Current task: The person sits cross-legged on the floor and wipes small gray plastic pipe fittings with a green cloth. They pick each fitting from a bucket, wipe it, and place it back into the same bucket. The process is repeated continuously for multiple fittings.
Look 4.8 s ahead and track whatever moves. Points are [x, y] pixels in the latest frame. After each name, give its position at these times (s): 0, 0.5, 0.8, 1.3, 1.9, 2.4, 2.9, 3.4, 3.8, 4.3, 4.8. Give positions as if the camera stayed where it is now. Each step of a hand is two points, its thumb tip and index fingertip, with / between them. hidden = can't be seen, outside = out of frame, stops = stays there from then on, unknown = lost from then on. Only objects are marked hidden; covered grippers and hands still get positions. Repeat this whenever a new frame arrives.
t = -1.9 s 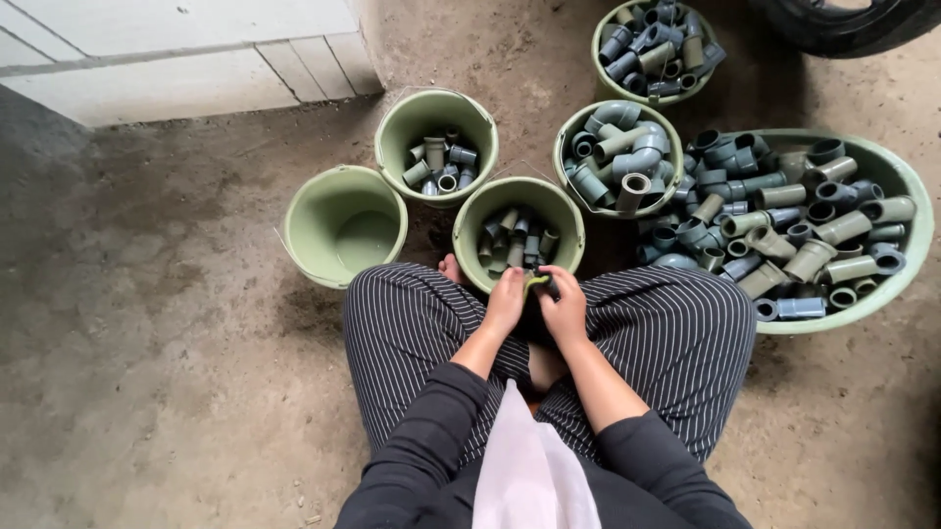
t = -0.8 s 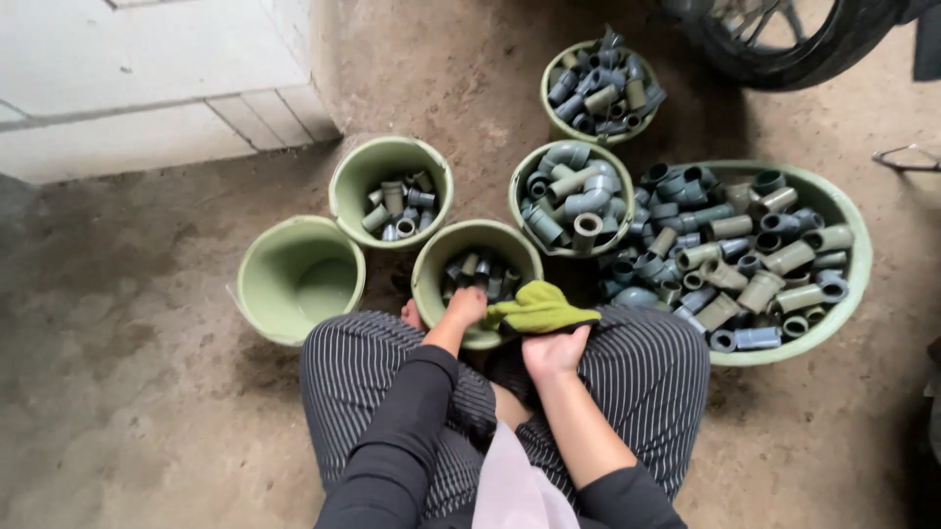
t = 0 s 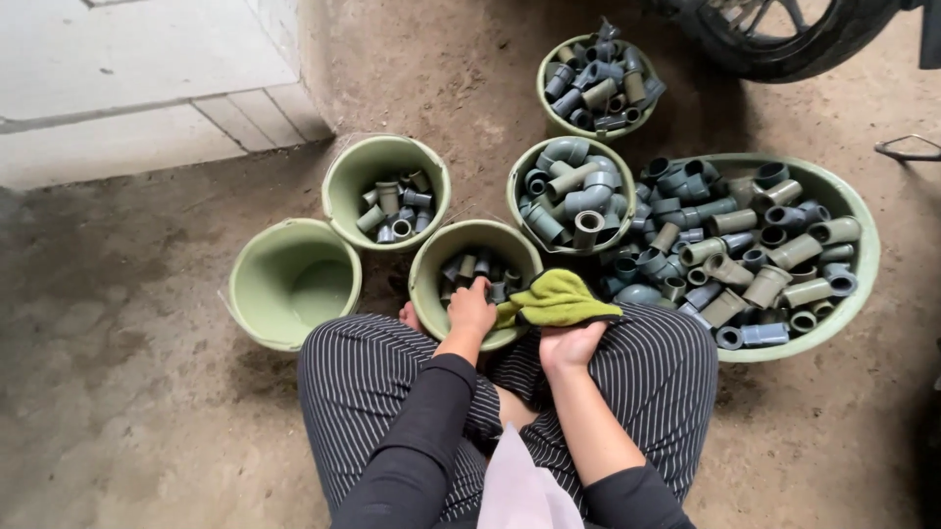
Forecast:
green cloth: [559, 301] [541, 312] [499, 328] [513, 315] [494, 321] [495, 329] [487, 301] [489, 308] [530, 308] [473, 346] [484, 351]
beige-gray pipe fitting: hidden [485, 318] [478, 312] [487, 312] [474, 302] [479, 302] [479, 301] [480, 303] [508, 310] [460, 316] [482, 310]
left hand: [492, 304]/[486, 289] [485, 310]/[475, 298] [486, 310]/[471, 288] [509, 326]/[494, 293] [489, 309]/[477, 290] [479, 302]/[474, 281] [466, 299]/[466, 281] [473, 300]/[482, 298] [513, 323]/[502, 311] [420, 294]/[462, 291] [471, 291]/[470, 280]
right hand: [611, 306]/[582, 280] [576, 309]/[547, 289] [497, 337]/[488, 324] [521, 300]/[507, 297] [500, 302]/[491, 300] [503, 289]/[494, 297] [478, 314]/[484, 297] [476, 311]/[489, 286] [536, 290]/[517, 293] [482, 322]/[473, 292] [495, 323]/[493, 305]

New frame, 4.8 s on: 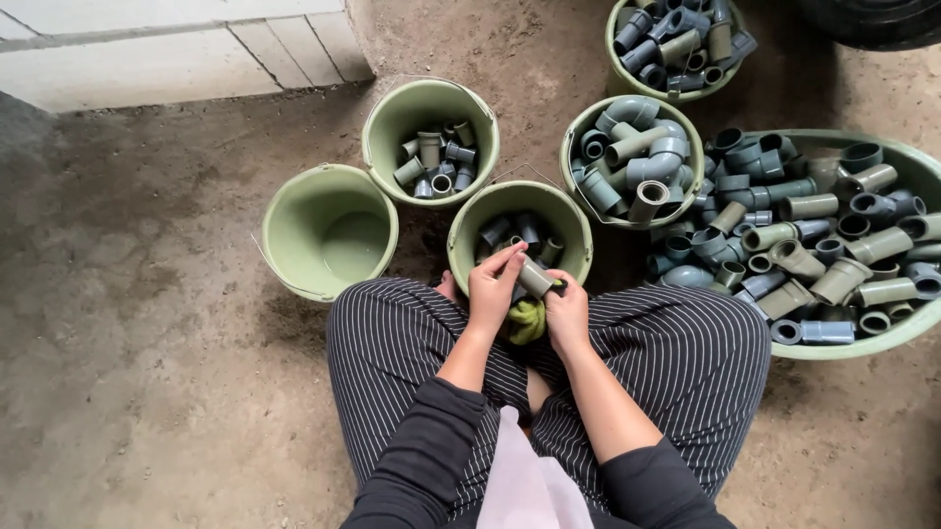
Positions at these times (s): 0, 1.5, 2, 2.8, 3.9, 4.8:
green cloth: [526, 319] [537, 281] [546, 305] [553, 283] [553, 265] [524, 294]
beige-gray pipe fitting: [534, 276] [517, 271] [531, 292] [462, 170] stops
olive-gray pipe fitting: hidden hidden hidden hidden [541, 277] [518, 279]
left hand: [524, 255]/[524, 243] [516, 260]/[512, 263] [517, 254]/[535, 270] [500, 232]/[492, 212] [539, 277]/[538, 282] [507, 265]/[519, 274]
right hand: [541, 291]/[542, 272] [541, 278]/[533, 297] [551, 270]/[550, 277] [604, 254]/[606, 264] [552, 290]/[557, 263] [535, 290]/[527, 274]

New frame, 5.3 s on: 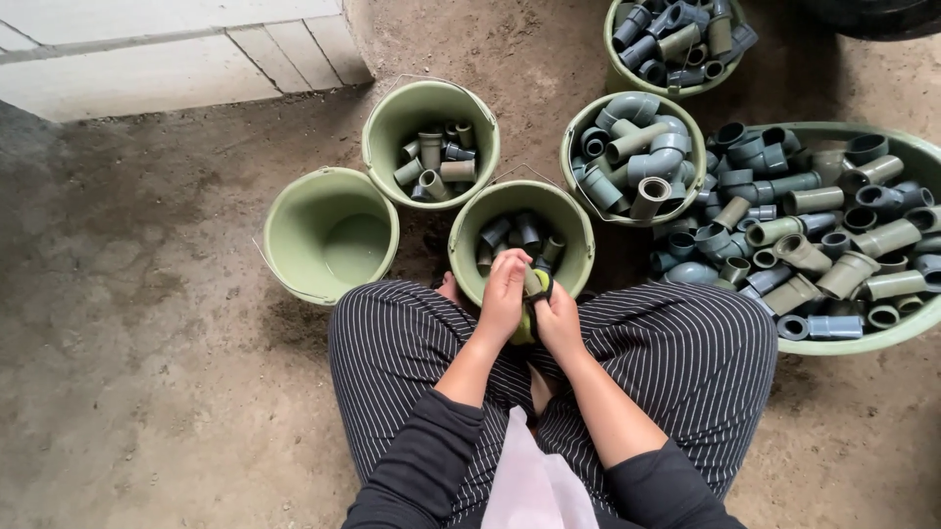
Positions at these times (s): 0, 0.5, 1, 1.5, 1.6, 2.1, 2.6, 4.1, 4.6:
green cloth: [535, 298] [543, 292] [558, 290] [537, 288] [533, 290] [537, 279] [551, 275] [543, 280] [554, 282]
olive-gray pipe fitting: [531, 281] [529, 285] [551, 287] hidden hidden hidden hidden hidden hidden
left hand: [521, 263]/[527, 276] [517, 258]/[537, 265] [526, 266]/[539, 272] [517, 268]/[524, 272] [508, 265]/[518, 277] [528, 269]/[540, 297] [540, 274]/[528, 277] [528, 269]/[535, 285] [544, 274]/[541, 287]
right hand: [539, 291]/[530, 283] [546, 274]/[535, 267] [584, 276]/[562, 280] [546, 279]/[544, 290] [538, 283]/[539, 296] [534, 286]/[536, 274] [552, 271]/[550, 283] [545, 276]/[540, 279] [572, 269]/[558, 262]

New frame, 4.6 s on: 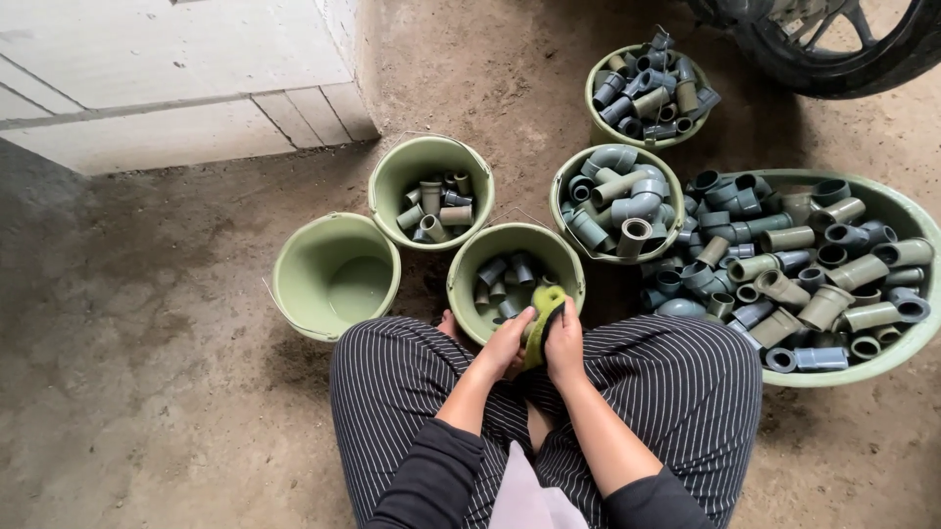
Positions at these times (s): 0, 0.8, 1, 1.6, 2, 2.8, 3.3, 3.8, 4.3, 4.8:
left hand: [536, 310]/[534, 325] [532, 309]/[541, 331] [537, 311]/[547, 319] [546, 331]/[551, 292] [539, 333]/[537, 292] [548, 325]/[534, 291] [541, 326]/[539, 281] [537, 315]/[546, 293] [554, 331]/[553, 301] [550, 314]/[542, 306]
right hand: [561, 304]/[547, 297] [567, 308]/[554, 329] [579, 304]/[564, 302] [564, 302]/[554, 291] [554, 296]/[537, 304] [552, 297]/[542, 307] [543, 302]/[543, 296] [557, 296]/[556, 294] [567, 298]/[547, 314] [566, 297]/[541, 299]

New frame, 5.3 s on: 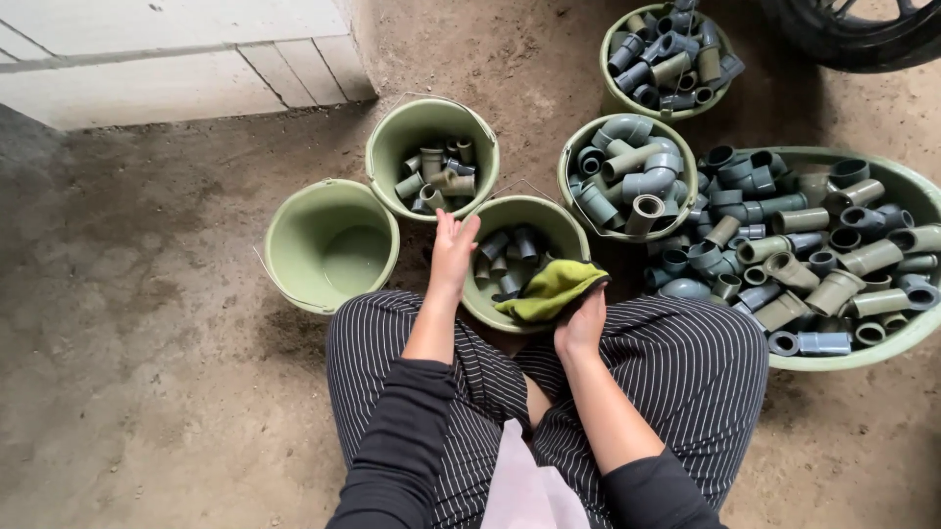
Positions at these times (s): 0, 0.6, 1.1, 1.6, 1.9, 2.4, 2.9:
green cloth: [553, 291] [538, 289] [556, 289] [537, 310] [544, 313] [538, 310] [547, 308]
blue-gray pipe fitting: hidden hidden [506, 257] [524, 293] [533, 309] [529, 301] [526, 294]
left hand: [477, 217]/[438, 213] [520, 244]/[507, 248] [499, 262]/[494, 256] [530, 294]/[528, 285] [532, 291]/[545, 279] [525, 286]/[537, 273] [534, 290]/[518, 284]
right hand: [608, 278]/[585, 270] [578, 287]/[562, 269] [571, 304]/[565, 285] [534, 296]/[530, 292] [529, 296]/[525, 292] [533, 288]/[527, 288] [552, 286]/[542, 289]

